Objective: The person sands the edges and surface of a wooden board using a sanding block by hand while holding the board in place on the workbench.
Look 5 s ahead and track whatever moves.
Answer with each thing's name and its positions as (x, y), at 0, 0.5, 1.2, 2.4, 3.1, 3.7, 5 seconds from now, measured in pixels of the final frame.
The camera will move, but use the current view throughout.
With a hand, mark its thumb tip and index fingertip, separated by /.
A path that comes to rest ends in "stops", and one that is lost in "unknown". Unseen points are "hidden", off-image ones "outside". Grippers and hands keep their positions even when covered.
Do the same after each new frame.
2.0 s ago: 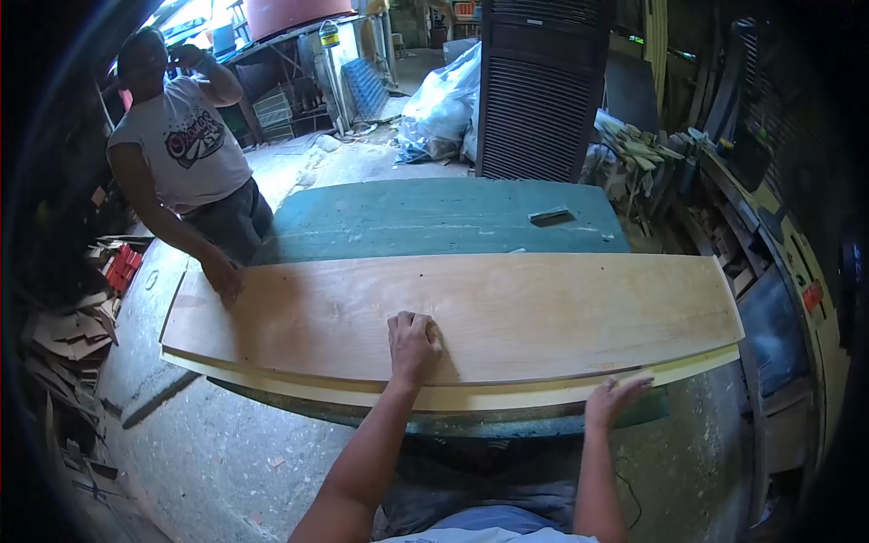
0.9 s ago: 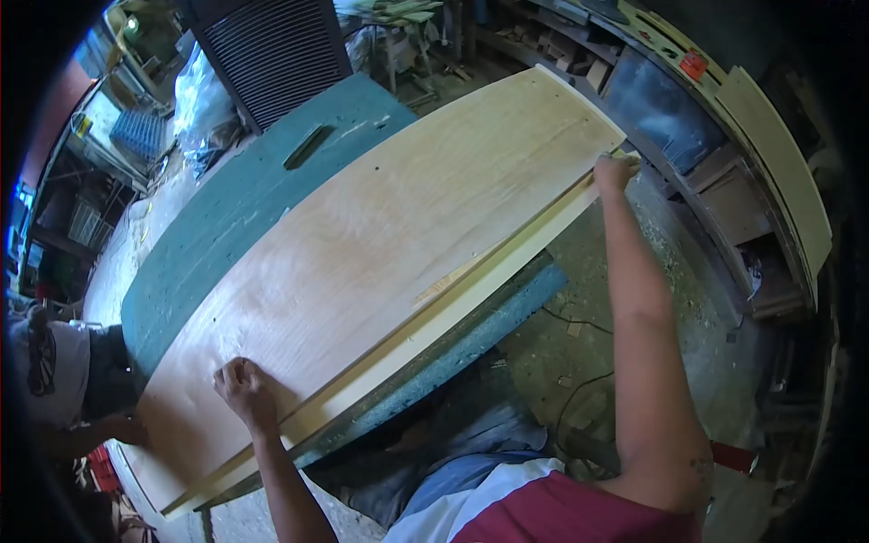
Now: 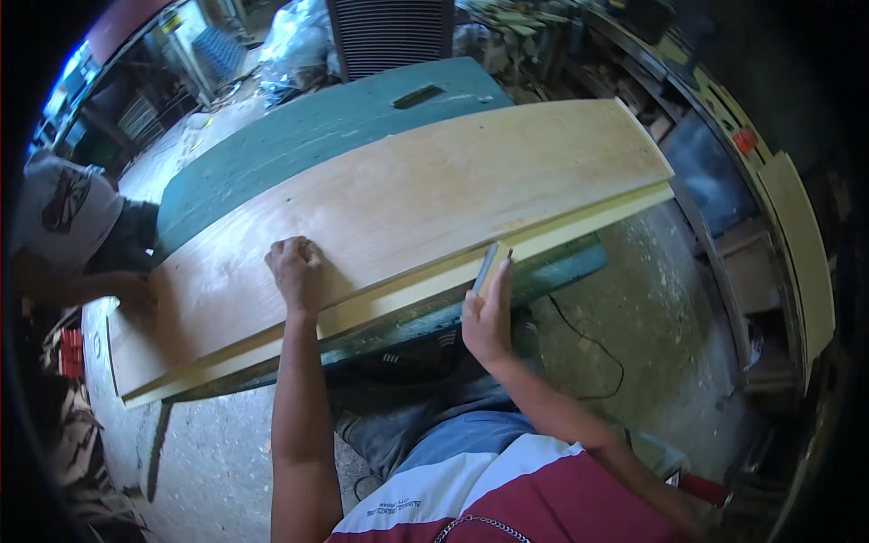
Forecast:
wooden sanding block with gray sandpaper: (490, 271) (460, 308) (423, 280) (389, 286) (351, 304) (364, 293) (266, 336)
left hand: (307, 247)/(304, 241) (350, 272)/(341, 251) (415, 295)/(411, 272) (394, 298)/(390, 268) (361, 317)/(359, 286) (367, 303)/(370, 279) (273, 343)/(269, 322)
right hand: (475, 293)/(511, 259) (478, 319)/(466, 276) (483, 229)/(483, 204) (550, 179)/(555, 160) (552, 181)/(557, 164) (553, 184)/(556, 165) (411, 276)/(410, 251)

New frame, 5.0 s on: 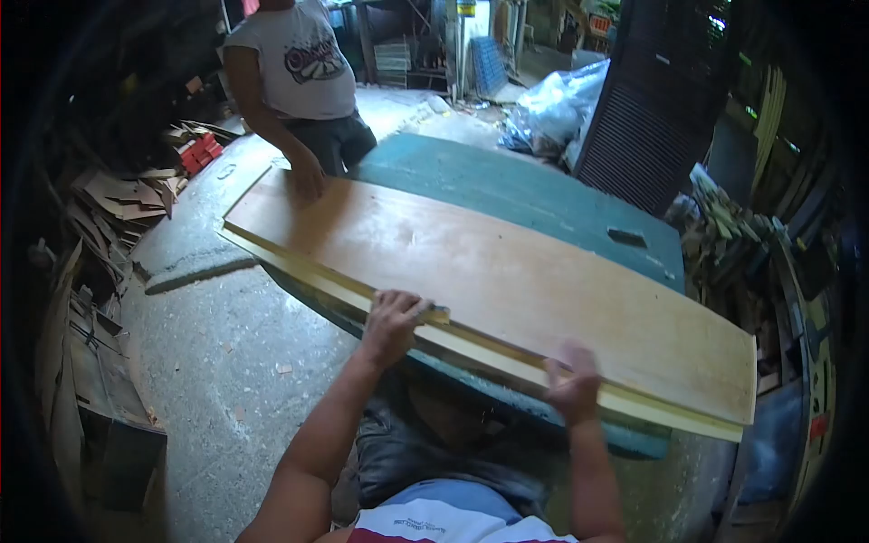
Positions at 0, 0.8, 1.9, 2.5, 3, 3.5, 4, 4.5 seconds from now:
wooden sanding block with gray sandpaper: (415, 310) (492, 341) (397, 304) (371, 304) (376, 312) (421, 317) (466, 337) (377, 308)
left hand: (415, 319)/(429, 304) (494, 360)/(506, 351) (392, 312)/(405, 296) (378, 307)/(386, 298) (379, 309)/(390, 302) (419, 326)/(438, 314) (464, 343)/(476, 330) (386, 312)/(395, 304)
right hand: (550, 362)/(562, 346) (643, 331)/(661, 323) (646, 327)/(664, 319) (647, 326)/(665, 317) unknown

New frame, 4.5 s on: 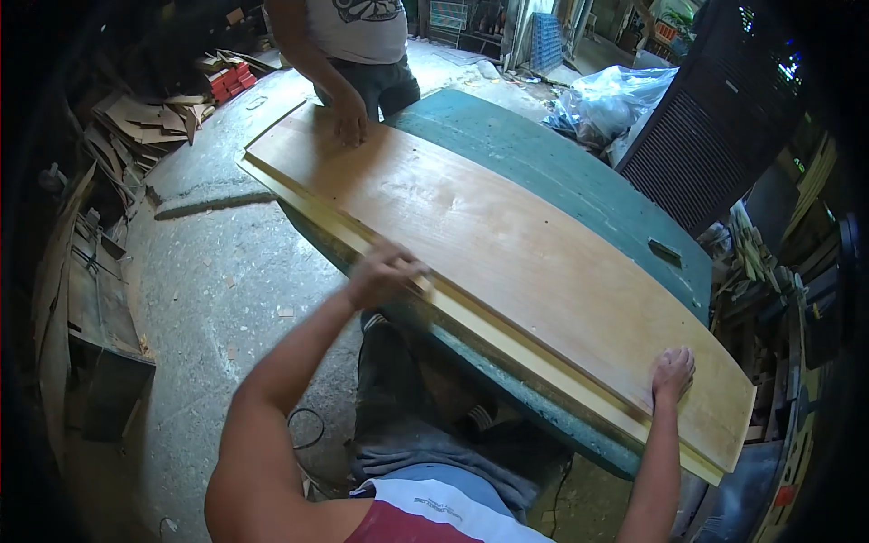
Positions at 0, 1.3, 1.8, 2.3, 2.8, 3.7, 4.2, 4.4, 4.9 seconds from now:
wooden sanding block with gray sandpaper: (405, 273) (443, 297) (522, 362) (506, 340) (353, 227) (319, 202) (495, 319) (458, 316) (359, 236)
left hand: (413, 279)/(425, 272) (436, 294)/(455, 288) (516, 366)/(543, 365) (510, 355)/(527, 350) (355, 229)/(363, 222) (323, 205)/(332, 191) (495, 334)/(514, 321) (456, 321)/(477, 315) (356, 237)/(370, 233)

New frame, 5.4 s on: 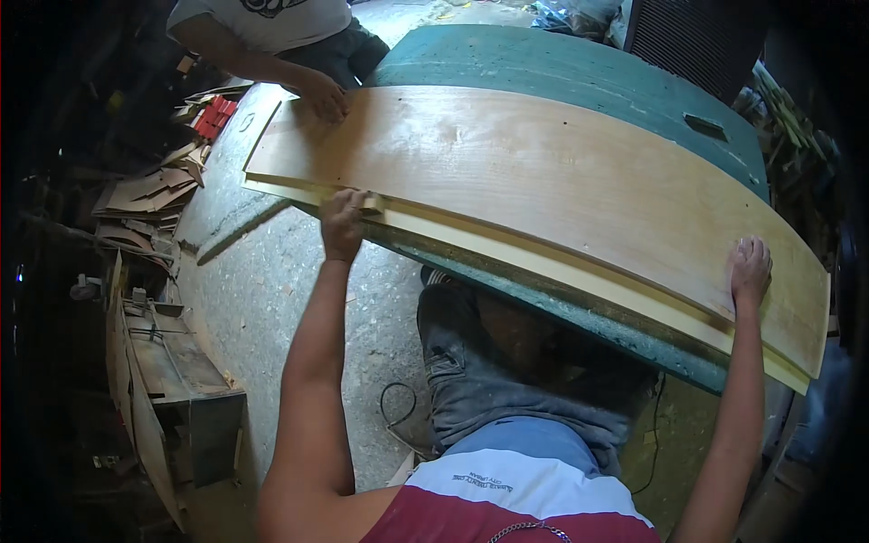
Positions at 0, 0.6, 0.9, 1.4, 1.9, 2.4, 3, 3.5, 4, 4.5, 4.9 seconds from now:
wooden sanding block with gray sandpaper: (357, 202) (507, 254) (400, 220) (426, 234) (411, 220) (452, 233) (443, 231) (341, 209) (393, 213) (398, 215) (442, 221)
left hand: (360, 207)/(366, 192) (503, 259)/(516, 246) (402, 228)/(408, 209) (429, 244)/(432, 242) (421, 228)/(429, 213) (463, 238)/(470, 226) (451, 231)/(460, 221) (356, 211)/(360, 201) (398, 214)/(407, 202) (410, 224)/(413, 206) (451, 232)/(459, 219)

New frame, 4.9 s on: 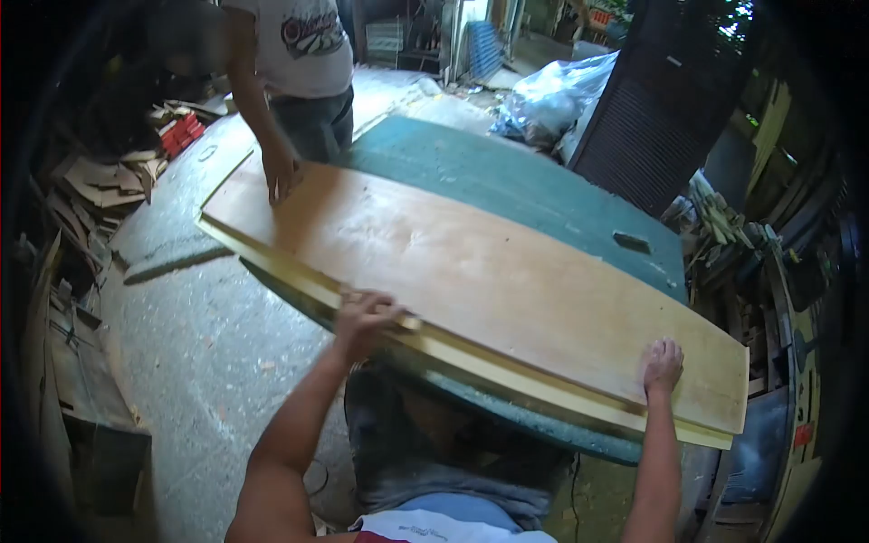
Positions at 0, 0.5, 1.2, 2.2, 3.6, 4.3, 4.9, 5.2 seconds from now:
wooden sanding block with gray sandpaper: (387, 314) (429, 330) (323, 283) (313, 283) (458, 358) (486, 365) (526, 375) (457, 346)
left hand: (394, 325)/(403, 315) (433, 343)/(444, 331) (326, 286)/(333, 276) (314, 285)/(324, 277) (453, 365)/(467, 354) (489, 374)/(507, 364) (521, 383)/(542, 372) (465, 364)/(478, 346)

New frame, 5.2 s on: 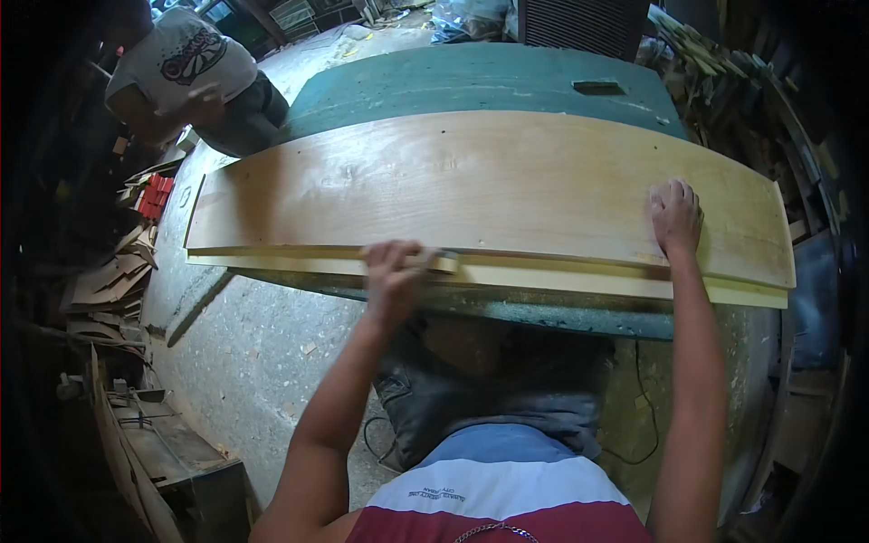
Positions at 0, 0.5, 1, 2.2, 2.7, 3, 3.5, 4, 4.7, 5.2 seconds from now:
wooden sanding block with gray sandpaper: (418, 261) (454, 260) (438, 260) (471, 267) (496, 272) (392, 258) (381, 266) (300, 268) (378, 255) (631, 271)
left hand: (436, 276)/(439, 253) (466, 271)/(475, 250) (455, 269)/(455, 247) (481, 277)/(485, 252) (510, 289)/(513, 277) (400, 270)/(406, 255) (382, 271)/(390, 257) (300, 270)/(303, 255) (381, 269)/(388, 245) (624, 283)/(645, 268)
right hand: (656, 192)/(673, 182) (658, 191)/(672, 180) (659, 195)/(673, 185) (662, 198)/(675, 185) (660, 197)/(674, 186) (667, 196)/(678, 187) (668, 196)/(678, 186) (662, 206)/(677, 195) (598, 308)/(614, 286) (693, 279)/(722, 274)

